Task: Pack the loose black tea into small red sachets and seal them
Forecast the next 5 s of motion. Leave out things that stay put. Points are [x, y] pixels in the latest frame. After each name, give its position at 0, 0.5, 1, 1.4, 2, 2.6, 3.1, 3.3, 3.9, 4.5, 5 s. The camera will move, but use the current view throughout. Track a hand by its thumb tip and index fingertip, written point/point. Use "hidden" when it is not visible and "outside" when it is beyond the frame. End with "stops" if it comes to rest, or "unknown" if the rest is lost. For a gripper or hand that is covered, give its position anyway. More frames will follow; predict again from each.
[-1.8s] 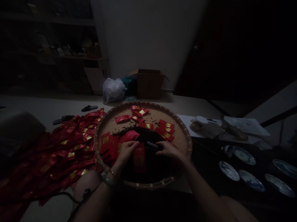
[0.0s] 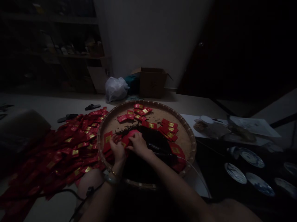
red tea sachet with gold label: [125, 139] [126, 139] [127, 139] [130, 138] [139, 131] [143, 152] [141, 157] [142, 156] [146, 153] [146, 150] [148, 147]
left hand: [120, 142]/[116, 136] [121, 141]/[118, 135] [121, 138]/[119, 135] [131, 141]/[127, 132] [128, 136]/[122, 130] [143, 146]/[143, 143] [143, 147]/[144, 148] [144, 144]/[144, 151] [145, 147]/[146, 150] [144, 146]/[146, 148] [147, 150]/[146, 141]
right hand: [127, 148]/[128, 141] [127, 144]/[123, 142] [125, 140]/[128, 141] [133, 138]/[134, 138] [149, 133]/[152, 129] [144, 143]/[137, 136] [146, 144]/[144, 144] [149, 147]/[150, 151] [144, 157]/[149, 160] [145, 153]/[146, 159] [147, 144]/[146, 151]

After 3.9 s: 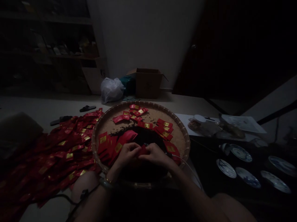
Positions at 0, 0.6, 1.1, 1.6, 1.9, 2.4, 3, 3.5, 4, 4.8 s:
red tea sachet with gold label: [142, 154] [141, 150] [143, 147] [143, 148] [141, 152] [130, 146] [128, 144] [128, 145] [129, 145] [137, 144]
left hand: [140, 147]/[141, 150] [140, 146]/[141, 148] [142, 150]/[141, 141] [139, 154]/[141, 142] [138, 155]/[142, 145] [135, 148]/[128, 141] [133, 147]/[124, 140] [134, 147]/[124, 140] [135, 148]/[126, 141] [141, 147]/[133, 139]
right hand: [139, 157]/[144, 160] [140, 153]/[142, 159] [142, 144]/[142, 151] [145, 141]/[140, 148] [140, 143]/[134, 152] [148, 158]/[146, 162] [149, 175]/[140, 156] [149, 168]/[142, 155] [148, 147]/[147, 141] [150, 127]/[146, 124]

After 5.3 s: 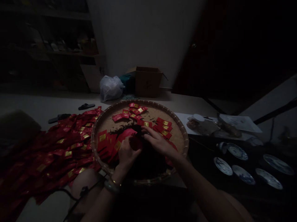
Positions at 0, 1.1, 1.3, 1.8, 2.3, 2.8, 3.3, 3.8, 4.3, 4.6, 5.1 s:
red tea sachet with gold label: [135, 144] [130, 147] [131, 147] [134, 145] [134, 146] [132, 147] [135, 149] [133, 148] [134, 149] [135, 148] [135, 154]
left hand: [139, 146]/[133, 138] [127, 147]/[132, 145] [129, 146]/[134, 145] [131, 144]/[136, 141] [131, 143]/[134, 144] [131, 143]/[133, 144] [134, 144]/[136, 145] [134, 144]/[137, 131] [137, 150]/[138, 142] [138, 151]/[138, 146] [138, 154]/[138, 150]
right hand: [143, 134]/[139, 126] [145, 153]/[141, 148] [150, 146]/[147, 141] [139, 141]/[135, 136] [139, 143]/[134, 143] [142, 134]/[141, 133] [137, 149]/[136, 147] [135, 150]/[133, 146] [134, 144]/[133, 145] [138, 139]/[138, 141] [139, 156]/[139, 151]

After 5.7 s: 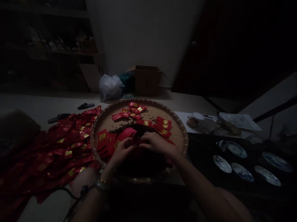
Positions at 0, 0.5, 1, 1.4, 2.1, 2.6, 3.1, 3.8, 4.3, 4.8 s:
red tea sachet with gold label: [135, 151] [134, 161] [133, 164] [133, 165] [139, 154] [140, 160] [136, 162] [137, 159] [135, 154] [137, 154]
left hand: [137, 146]/[135, 141] [137, 149]/[137, 148] [129, 167]/[129, 170] [131, 162]/[131, 160] [139, 142]/[138, 140] [137, 156]/[140, 150] [135, 166]/[138, 151] [145, 166]/[144, 152] [142, 161]/[140, 150] [136, 158]/[136, 146]
right hand: [140, 146]/[139, 145] [139, 157]/[138, 153] [140, 170]/[134, 163] [134, 163]/[130, 159] [140, 142]/[140, 143] [143, 156]/[141, 155] [141, 163]/[140, 159] [141, 157]/[140, 158] [141, 153]/[139, 154] [139, 146]/[137, 144]

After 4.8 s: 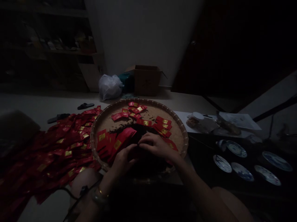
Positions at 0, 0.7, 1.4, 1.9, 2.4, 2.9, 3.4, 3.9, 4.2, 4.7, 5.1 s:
red tea sachet with gold label: [136, 154] [138, 157] [138, 160] [135, 158] [134, 157] [135, 153] [134, 148] [134, 154] [134, 151] [134, 154] [133, 151]
left hand: [136, 158]/[136, 146] [135, 154]/[136, 155] [139, 145]/[136, 135] [140, 145]/[139, 146] [137, 142]/[138, 143] [139, 147]/[139, 138] [141, 152]/[139, 147] [139, 154]/[142, 149] [143, 157]/[141, 150] [141, 154]/[138, 153] [141, 150]/[139, 146]
right hand: [139, 145]/[137, 144] [140, 154]/[139, 154] [138, 144]/[139, 146] [137, 142]/[137, 142] [136, 143]/[140, 144] [138, 139]/[141, 141] [140, 145]/[136, 142] [139, 156]/[135, 155] [137, 147]/[136, 148] [130, 147]/[130, 148] [149, 140]/[151, 134]

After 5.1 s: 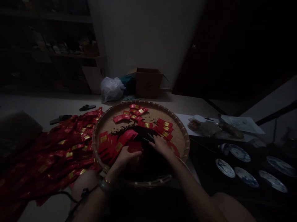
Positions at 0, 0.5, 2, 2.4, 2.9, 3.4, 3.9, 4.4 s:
red tea sachet with gold label: [135, 153] [135, 153] [137, 154] [136, 156] [135, 161] [135, 160] [132, 157] [134, 159]
black corded handheld heat sealer: [157, 142] [159, 139] [149, 143] [145, 145] [145, 146] [146, 146] [157, 144] [159, 147]
left hand: [143, 153]/[141, 149] [143, 153]/[141, 150] [144, 157]/[142, 152] [144, 157]/[143, 150] [138, 144]/[138, 143] [139, 148]/[138, 143] [138, 146]/[136, 143] [135, 143]/[136, 146]
right hand: [151, 142]/[153, 137] [153, 141]/[154, 134] [145, 147]/[143, 139] [142, 148]/[139, 143] [141, 150]/[138, 145] [141, 151]/[139, 145] [147, 143]/[146, 138] [138, 143]/[138, 140]

